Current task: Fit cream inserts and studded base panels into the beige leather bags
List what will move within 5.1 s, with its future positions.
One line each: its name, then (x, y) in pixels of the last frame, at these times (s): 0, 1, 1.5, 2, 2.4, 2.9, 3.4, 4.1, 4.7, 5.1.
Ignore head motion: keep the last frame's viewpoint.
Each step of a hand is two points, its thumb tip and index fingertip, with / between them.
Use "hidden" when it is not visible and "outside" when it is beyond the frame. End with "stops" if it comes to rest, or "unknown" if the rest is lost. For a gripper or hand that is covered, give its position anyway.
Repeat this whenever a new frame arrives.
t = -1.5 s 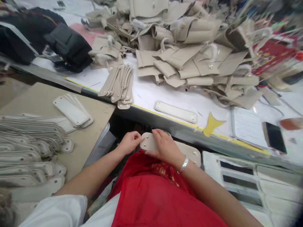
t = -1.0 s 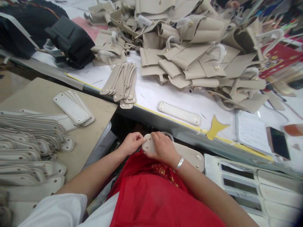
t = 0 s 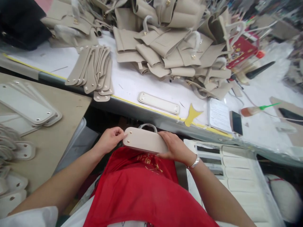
beige leather bag with studded base: (147, 141) (153, 141) (153, 141) (152, 141) (153, 142) (153, 142) (152, 142) (156, 144) stops
left hand: (128, 133)/(123, 138) (127, 134)/(123, 137) (126, 132)/(123, 136) (127, 132)/(124, 137) (126, 131)/(123, 136) (125, 132)/(122, 136) (126, 133)/(122, 135) (149, 149)/(154, 130) (152, 152)/(154, 134) (154, 153)/(154, 134)
right hand: (158, 156)/(157, 135) (145, 151)/(148, 131) (132, 148)/(136, 129) (131, 147)/(135, 128) (132, 147)/(135, 129) (126, 144)/(130, 129) (125, 144)/(129, 129) (165, 157)/(164, 135) (164, 155)/(165, 136) (161, 146)/(165, 137)

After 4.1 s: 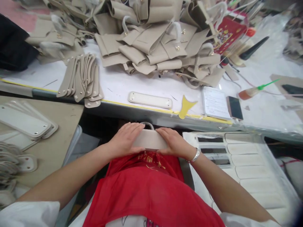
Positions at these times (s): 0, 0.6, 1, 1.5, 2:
left hand: (141, 146)/(144, 127) (146, 149)/(146, 131) (147, 149)/(146, 131) (122, 135)/(125, 130) (121, 134)/(123, 130)
right hand: (158, 152)/(155, 131) (157, 151)/(157, 132) (153, 142)/(157, 132) (171, 138)/(168, 133) (176, 137)/(171, 134)

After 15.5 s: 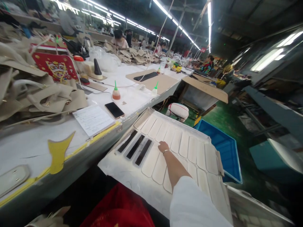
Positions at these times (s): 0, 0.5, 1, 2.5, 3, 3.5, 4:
cream insert with fabric lining: (151, 160) (151, 160) (151, 160) (149, 157) (143, 139) outside hidden
right hand: (158, 145)/(160, 144) (156, 142)/(157, 141) (154, 143)/(155, 141) (148, 156)/(150, 155) (140, 127)/(138, 127) unknown

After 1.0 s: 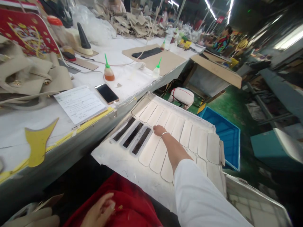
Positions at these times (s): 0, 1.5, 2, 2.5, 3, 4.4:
beige leather bag with open bottom: (32, 216) (32, 216) (32, 216) (32, 216) (32, 216) outside
cream insert with fabric lining: (149, 150) (147, 147) (137, 129) hidden hidden outside
left hand: (117, 195)/(114, 187) (124, 165)/(125, 170) (125, 177)/(115, 167) unknown
right hand: (154, 132)/(155, 129) (146, 147)/(147, 146) (130, 115)/(129, 115) unknown

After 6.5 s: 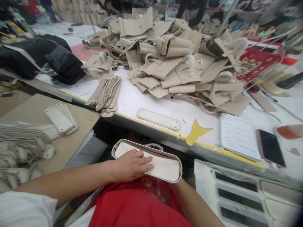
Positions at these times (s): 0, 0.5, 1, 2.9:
beige leather bag with open bottom: (147, 164) (148, 166) (143, 162) (143, 159)
left hand: (146, 173)/(154, 166) (128, 151)/(126, 142) (121, 149)/(118, 153) (123, 146)/(120, 150)

